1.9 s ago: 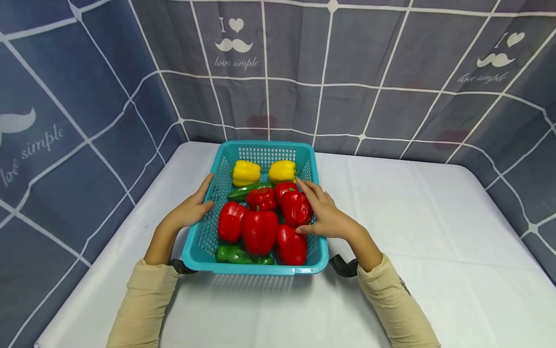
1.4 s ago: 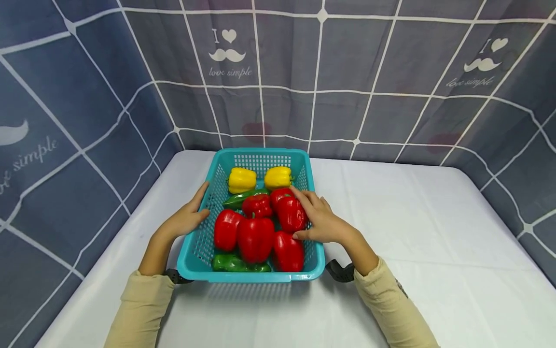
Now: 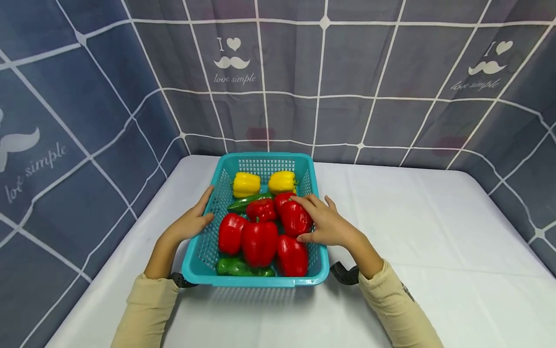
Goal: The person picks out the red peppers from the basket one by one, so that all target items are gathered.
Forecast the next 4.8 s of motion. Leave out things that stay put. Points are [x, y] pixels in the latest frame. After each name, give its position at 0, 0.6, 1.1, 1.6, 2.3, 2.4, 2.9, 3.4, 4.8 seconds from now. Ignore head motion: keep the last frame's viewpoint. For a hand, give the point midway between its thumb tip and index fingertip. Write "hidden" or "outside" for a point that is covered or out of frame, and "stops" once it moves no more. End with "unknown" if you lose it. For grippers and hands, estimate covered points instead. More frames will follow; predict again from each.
red bell pepper: [295, 218] [295, 218] [299, 211] [304, 204] [321, 192] [323, 191] [336, 185] [337, 191] [337, 199]
right hand: [292, 219] [292, 218] [295, 211] [301, 205] [319, 193] [321, 192] [334, 186] [336, 190] [336, 198]

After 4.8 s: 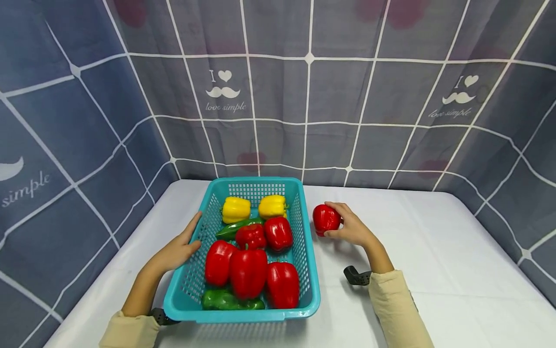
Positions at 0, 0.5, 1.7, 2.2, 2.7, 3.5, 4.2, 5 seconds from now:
right hand: [325, 219] [323, 222] [327, 220] [327, 215] [317, 204] [272, 234] [251, 265] [245, 270]

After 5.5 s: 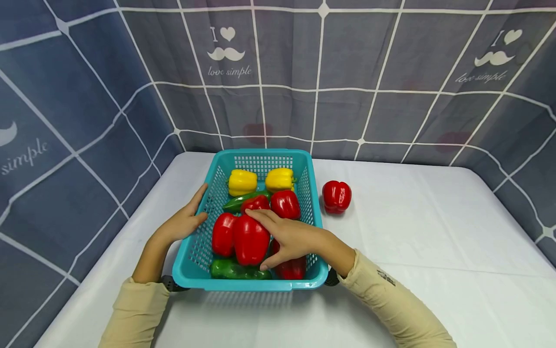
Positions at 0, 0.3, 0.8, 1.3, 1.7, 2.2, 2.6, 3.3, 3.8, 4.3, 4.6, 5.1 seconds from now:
large red bell pepper: [251, 240] [251, 239] [251, 238] [255, 239] [258, 238] [280, 216] [301, 198] [337, 186] [358, 183] [370, 180] [374, 180] [377, 183]
right hand: [250, 240] [248, 240] [250, 240] [252, 242] [256, 239] [280, 217] [302, 200] [340, 186] [359, 184] [371, 181] [375, 180] [378, 183]

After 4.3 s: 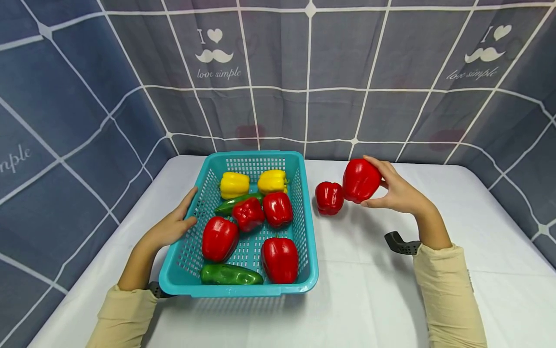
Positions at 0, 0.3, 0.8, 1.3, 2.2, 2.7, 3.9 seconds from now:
large red bell pepper: [361, 180] [366, 180] [369, 183] [367, 188] [363, 199] stops
right hand: [363, 181] [367, 180] [370, 182] [368, 187] [363, 199] [366, 200] [369, 199]

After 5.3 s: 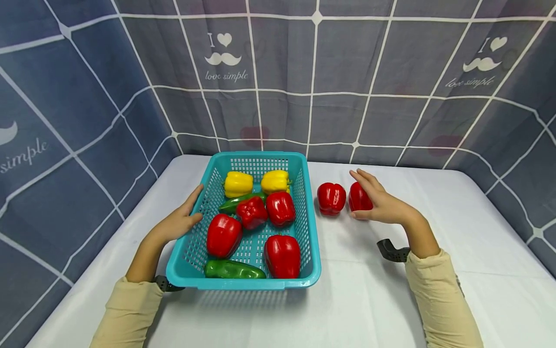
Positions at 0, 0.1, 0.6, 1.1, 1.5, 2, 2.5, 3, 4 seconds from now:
right hand: [350, 193] [349, 194] [338, 195] [324, 202] [314, 205] [300, 215] [287, 224] [275, 240] [275, 256]

